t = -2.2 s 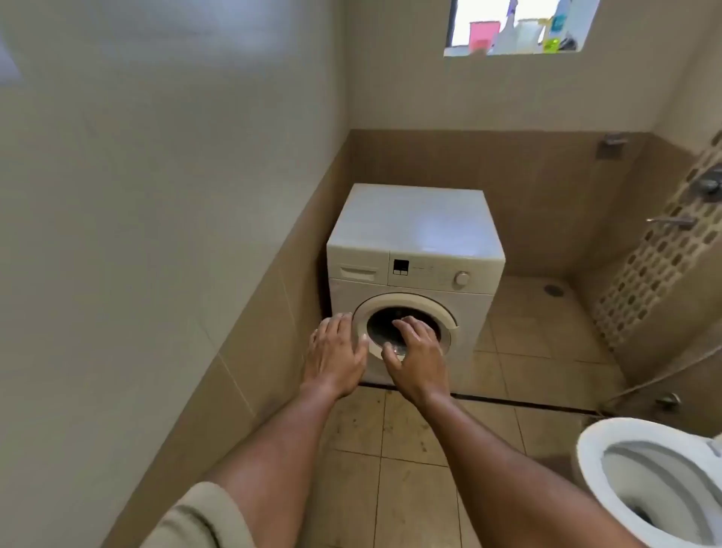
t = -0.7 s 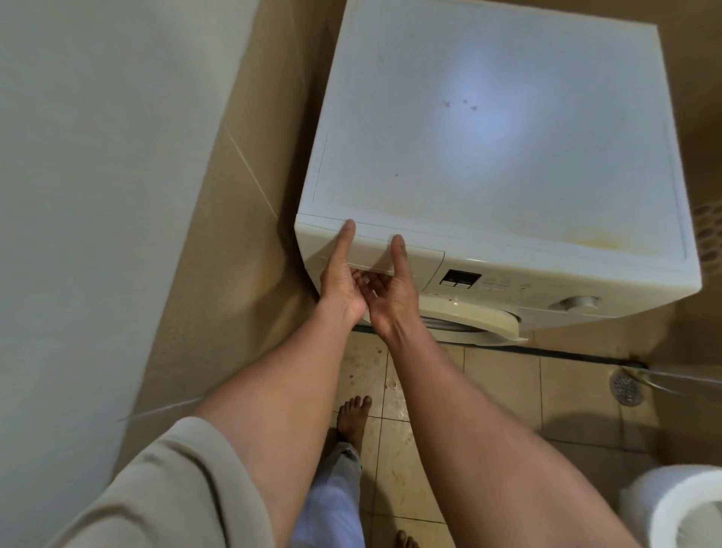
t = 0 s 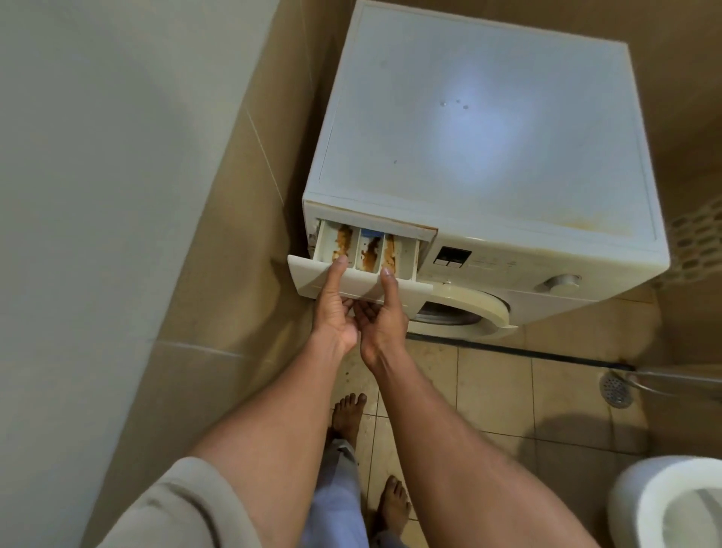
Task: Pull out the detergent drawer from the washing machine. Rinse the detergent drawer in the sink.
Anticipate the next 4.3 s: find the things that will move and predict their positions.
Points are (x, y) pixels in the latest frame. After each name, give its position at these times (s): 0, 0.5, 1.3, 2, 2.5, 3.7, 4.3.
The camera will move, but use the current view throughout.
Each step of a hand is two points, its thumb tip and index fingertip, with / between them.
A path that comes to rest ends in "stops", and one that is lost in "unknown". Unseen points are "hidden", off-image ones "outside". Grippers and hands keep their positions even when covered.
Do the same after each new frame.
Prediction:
white detergent drawer with blue insert: (363, 258) (360, 290) (350, 283) (348, 288) (372, 366) outside hidden
left hand: (351, 264)/(358, 278) (348, 298)/(349, 303) (361, 299)/(349, 298) (355, 319)/(350, 314) (355, 407)/(356, 381) outside unknown
right hand: (378, 273)/(367, 285) (378, 307)/(369, 317) (366, 286)/(374, 239) (357, 304)/(367, 253) (396, 363)/(416, 332) outside unknown

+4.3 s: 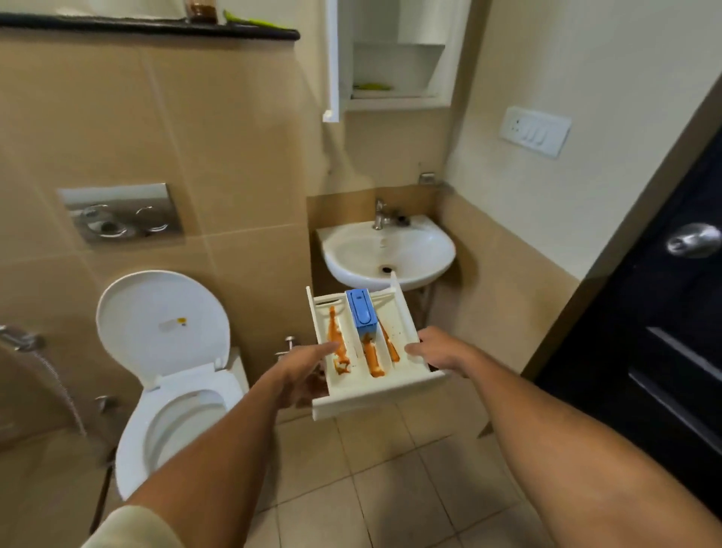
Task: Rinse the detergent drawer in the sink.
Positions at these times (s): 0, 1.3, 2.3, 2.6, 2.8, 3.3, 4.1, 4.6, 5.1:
white detergent drawer with blue insert: (365, 345) (407, 241) (385, 244) (387, 243) (387, 241) (396, 241) (395, 239) (403, 237) (398, 244)
left hand: (340, 348)/(342, 357) (419, 249)/(416, 252) (395, 251)/(392, 256) (395, 251)/(391, 254) (394, 250)/(391, 252) (403, 248)/(401, 252) (391, 244)/(391, 251) (389, 230)/(387, 241) (386, 237)/(382, 250)
right hand: (406, 348)/(407, 347) (429, 232)/(427, 235) (380, 197)/(386, 204) (386, 202)/(382, 204) (386, 201)/(386, 205) (389, 196)/(387, 202) (387, 200)/(387, 203) stops

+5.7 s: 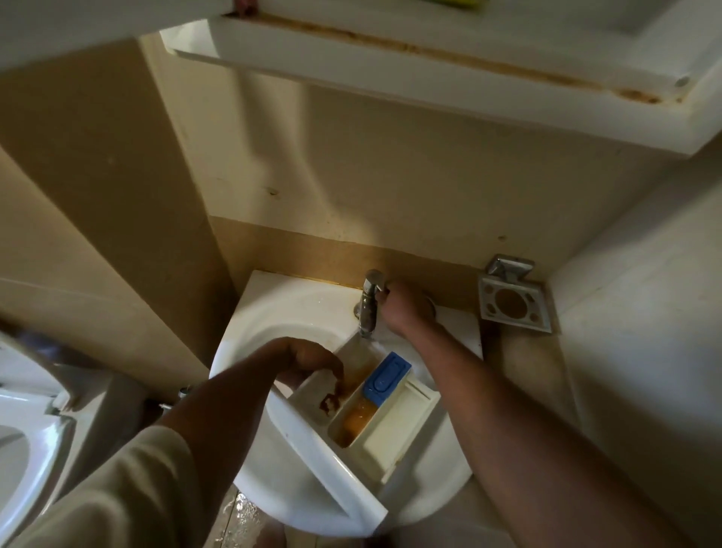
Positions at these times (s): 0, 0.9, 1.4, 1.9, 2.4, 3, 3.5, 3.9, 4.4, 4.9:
white detergent drawer with blue insert: (361, 412) (369, 386) (351, 396) (332, 392) (351, 392) (342, 390) (344, 413) (357, 403) (352, 394) (350, 419)
left hand: (343, 382)/(342, 385) (356, 343)/(349, 332) (327, 357)/(315, 350) (343, 354)/(305, 329) (306, 390)/(311, 381) (299, 396)/(293, 383) (289, 386)/(310, 406) (324, 432)/(336, 446) (316, 422)/(331, 438) (292, 408)/(292, 418)
right hand: (380, 292)/(384, 299) (415, 379)/(410, 384) (397, 402)/(388, 409) (360, 400)/(349, 409) (398, 390)/(407, 415) (388, 375)/(393, 393) (393, 370)/(406, 375) (348, 324)/(361, 330) (342, 302)/(361, 308) (420, 394)/(427, 417)

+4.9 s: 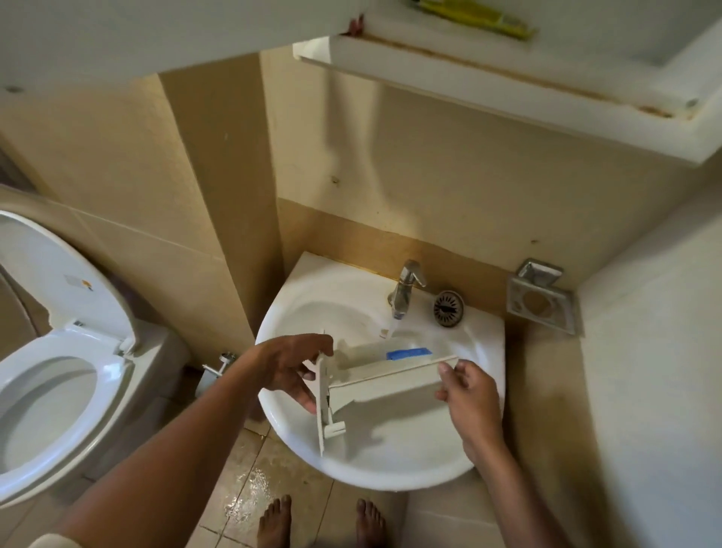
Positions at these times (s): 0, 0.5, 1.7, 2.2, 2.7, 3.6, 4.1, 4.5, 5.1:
white detergent drawer with blue insert: (378, 379) (353, 362) (367, 368) (372, 369) (363, 371) (346, 368) (360, 343) (364, 348) (380, 371)
left hand: (330, 359)/(327, 371) (343, 368)/(308, 361) (363, 402)/(345, 397) (372, 407)/(347, 404) (362, 404)/(334, 399) (315, 406)/(318, 397) (346, 379)/(356, 373) (369, 379)/(373, 369) (326, 343)/(352, 373)
right hand: (442, 368)/(446, 389) (404, 363)/(408, 357) (372, 348)/(398, 329) (386, 328)/(399, 322) (367, 348)/(387, 340) (399, 346)/(392, 323) (371, 311)/(403, 276) (364, 363)/(372, 293) (437, 423)/(396, 365)

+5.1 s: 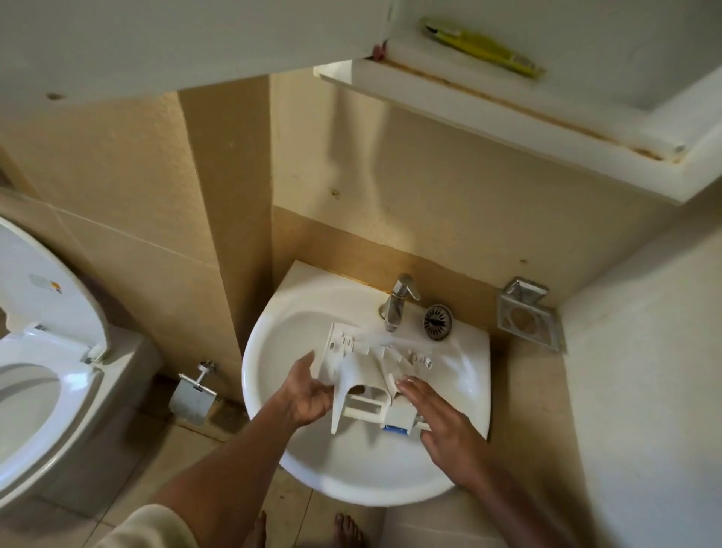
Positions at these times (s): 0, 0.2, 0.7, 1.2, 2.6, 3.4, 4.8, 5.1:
white detergent drawer with blue insert: (375, 384) (389, 380) (406, 387) (355, 383) (408, 405) (416, 398) (353, 387) (350, 375)
left hand: (318, 355)/(343, 385) (380, 346)/(382, 369) (395, 370)/(393, 374) (344, 364)/(342, 356) (392, 376)/(395, 377) (387, 356)/(394, 358) (354, 362)/(339, 358) (350, 372)/(331, 374)
right hand: (431, 437)/(394, 379) (433, 428)/(407, 384) (431, 424)/(457, 390) (384, 395)/(388, 391) (423, 431)/(433, 418) (432, 420)/(446, 414) (405, 396)/(389, 384) (404, 365)/(402, 391)

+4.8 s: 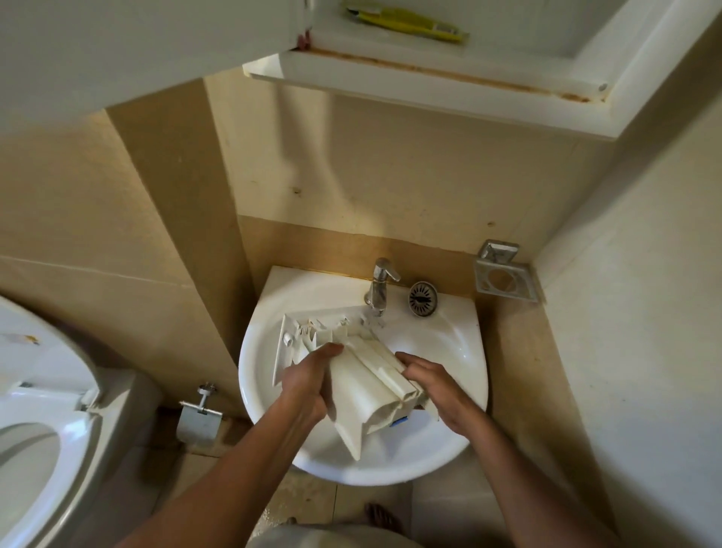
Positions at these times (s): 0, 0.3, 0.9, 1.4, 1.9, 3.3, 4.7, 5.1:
white detergent drawer with blue insert: (350, 375) (346, 365) (374, 364) (376, 352) (388, 352) (338, 357) (369, 384) (364, 376)
left hand: (346, 352)/(332, 351) (344, 362)/(327, 368) (369, 382)/(382, 411) (337, 354)/(297, 353) (348, 359)/(335, 348) (325, 393)/(289, 393) (343, 493)/(325, 467) (348, 397)/(347, 380)
right hand: (401, 373)/(384, 366) (396, 344)/(400, 370) (395, 359)/(407, 345) (400, 356)/(415, 330) (412, 348)/(430, 326) (382, 324)/(371, 324) (380, 361)/(370, 350) (369, 341)/(355, 324)

